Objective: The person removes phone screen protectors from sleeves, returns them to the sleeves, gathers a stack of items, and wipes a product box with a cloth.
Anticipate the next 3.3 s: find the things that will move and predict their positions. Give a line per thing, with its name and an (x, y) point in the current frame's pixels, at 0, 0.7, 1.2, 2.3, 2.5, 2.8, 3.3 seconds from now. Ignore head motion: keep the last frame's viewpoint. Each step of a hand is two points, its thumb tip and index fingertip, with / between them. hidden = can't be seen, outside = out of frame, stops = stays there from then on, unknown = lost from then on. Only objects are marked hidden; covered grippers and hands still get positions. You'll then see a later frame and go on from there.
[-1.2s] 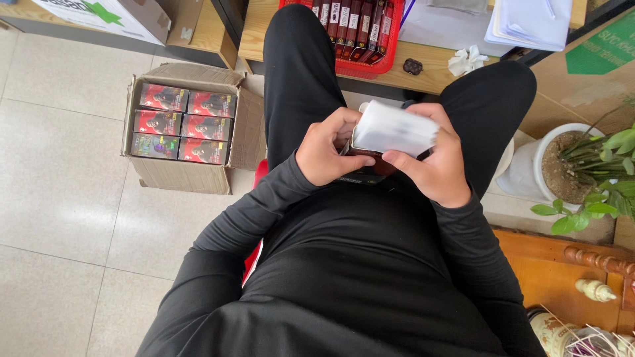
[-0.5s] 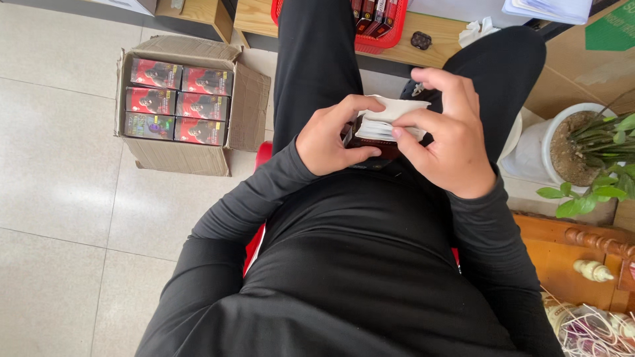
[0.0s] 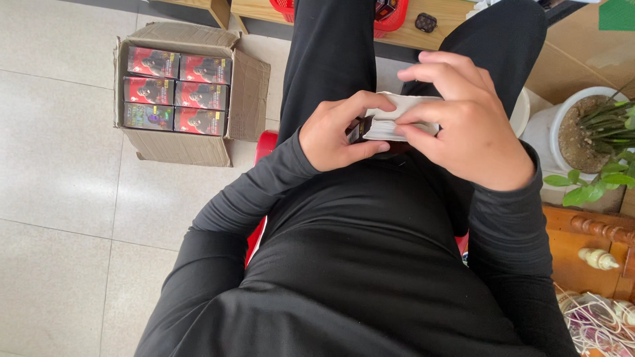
black and red product box: (389, 147) (377, 127) (379, 129) (376, 131) (376, 131) (376, 128) (381, 119)
stack of white sleeved screen protectors: (389, 130) (385, 102) (389, 116) hidden hidden hidden hidden
left hand: (389, 151)/(388, 114) (380, 124)/(363, 97) (375, 112)/(355, 111) (372, 115)/(377, 111) (376, 134)/(375, 119) (374, 121)/(376, 113) (374, 104)/(372, 85)
right hand: (399, 127)/(402, 132) (404, 119)/(410, 104) (404, 123)/(425, 108) (424, 114)/(411, 112) (418, 121)/(409, 119) (400, 121)/(408, 112) (409, 108)/(423, 100)

